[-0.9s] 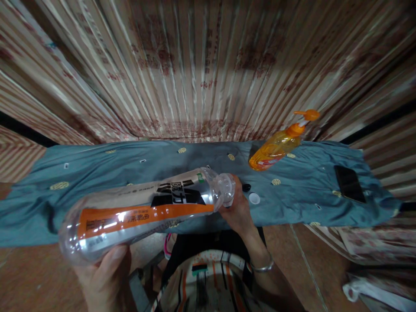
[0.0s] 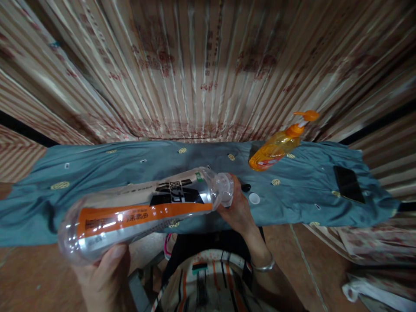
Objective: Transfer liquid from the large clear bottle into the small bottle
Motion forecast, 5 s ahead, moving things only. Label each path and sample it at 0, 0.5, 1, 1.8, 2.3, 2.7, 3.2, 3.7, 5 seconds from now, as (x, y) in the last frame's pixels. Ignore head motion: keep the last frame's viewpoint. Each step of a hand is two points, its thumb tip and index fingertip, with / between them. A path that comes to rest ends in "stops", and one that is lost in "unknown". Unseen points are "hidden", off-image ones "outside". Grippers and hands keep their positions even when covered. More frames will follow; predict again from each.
left hand: (130, 231)/(91, 203) (130, 234)/(94, 205) (131, 232)/(89, 207) (132, 230)/(106, 209) (132, 232)/(108, 206) (132, 233)/(99, 208) (132, 233)/(92, 207) unknown

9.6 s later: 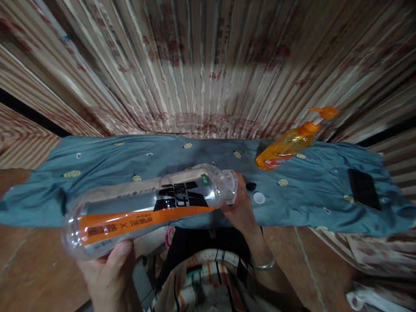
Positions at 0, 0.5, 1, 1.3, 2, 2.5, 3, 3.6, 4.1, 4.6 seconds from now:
large clear bottle with orange and silver label: (149, 208) (149, 208) (147, 209) (148, 209) (153, 207) (158, 203) (156, 203) (162, 204) (156, 206) (154, 209)
left hand: (128, 229)/(105, 205) (135, 230)/(104, 208) (129, 230)/(115, 212) (137, 229)/(109, 204) (138, 233)/(93, 200) (145, 229)/(103, 193) (140, 229)/(100, 194) (142, 224)/(108, 198) (134, 224)/(99, 199) (131, 228)/(109, 211)

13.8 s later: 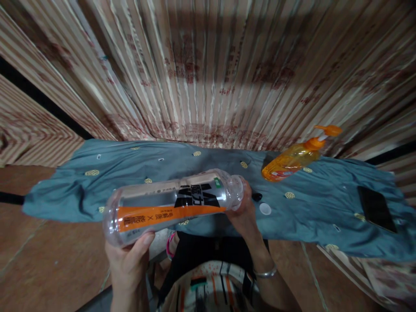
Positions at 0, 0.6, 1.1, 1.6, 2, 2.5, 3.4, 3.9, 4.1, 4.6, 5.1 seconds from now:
large clear bottle with orange and silver label: (172, 205) (172, 207) (169, 209) (168, 210) (168, 210) (169, 208) (165, 211) (162, 210) (165, 210) (167, 206) (168, 203)
left hand: (154, 225)/(132, 206) (159, 229)/(122, 200) (158, 227)/(137, 216) (161, 228)/(137, 213) (158, 229)/(136, 214) (159, 228)/(134, 214) (157, 228)/(128, 209) (155, 228)/(125, 203) (153, 228)/(129, 211) (152, 224)/(127, 208) (151, 222)/(124, 201)

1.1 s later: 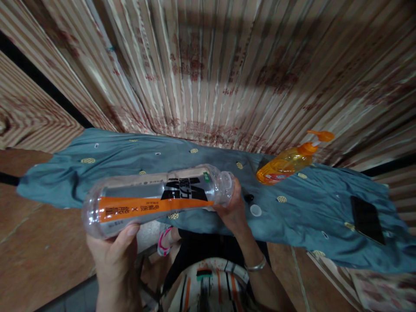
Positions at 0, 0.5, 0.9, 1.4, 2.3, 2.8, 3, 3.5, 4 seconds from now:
left hand: (143, 215)/(125, 203) (145, 216)/(124, 201) (143, 218)/(124, 202) (144, 216)/(121, 201) (143, 217)/(117, 196) (141, 217)/(115, 190) (139, 217)/(117, 198) (139, 213)/(116, 196) (139, 211)/(114, 188)

